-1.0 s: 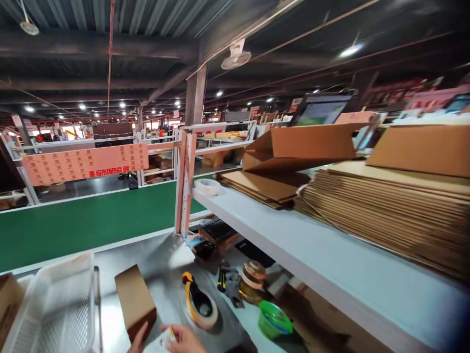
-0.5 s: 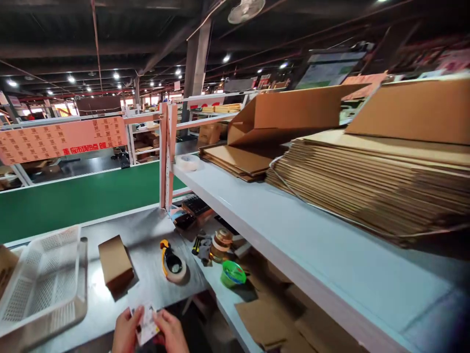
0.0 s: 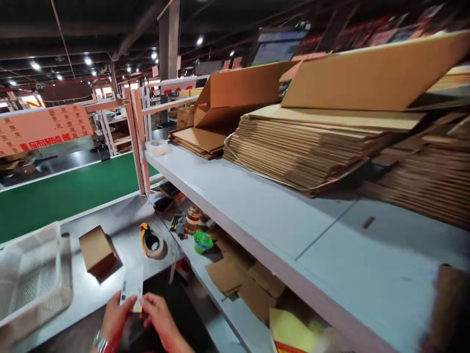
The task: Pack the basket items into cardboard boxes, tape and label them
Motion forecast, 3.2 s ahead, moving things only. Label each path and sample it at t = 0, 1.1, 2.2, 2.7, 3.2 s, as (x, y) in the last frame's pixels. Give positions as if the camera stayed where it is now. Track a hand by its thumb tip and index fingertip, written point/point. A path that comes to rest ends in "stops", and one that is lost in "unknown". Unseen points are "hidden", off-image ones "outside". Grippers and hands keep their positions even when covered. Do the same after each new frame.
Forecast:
white shipping label: (131, 293) (134, 270) (154, 292) (158, 305) (163, 319)
right hand: (137, 294)/(139, 305) (143, 290)/(140, 292) (144, 300)/(141, 307) outside (218, 309)/(215, 316)

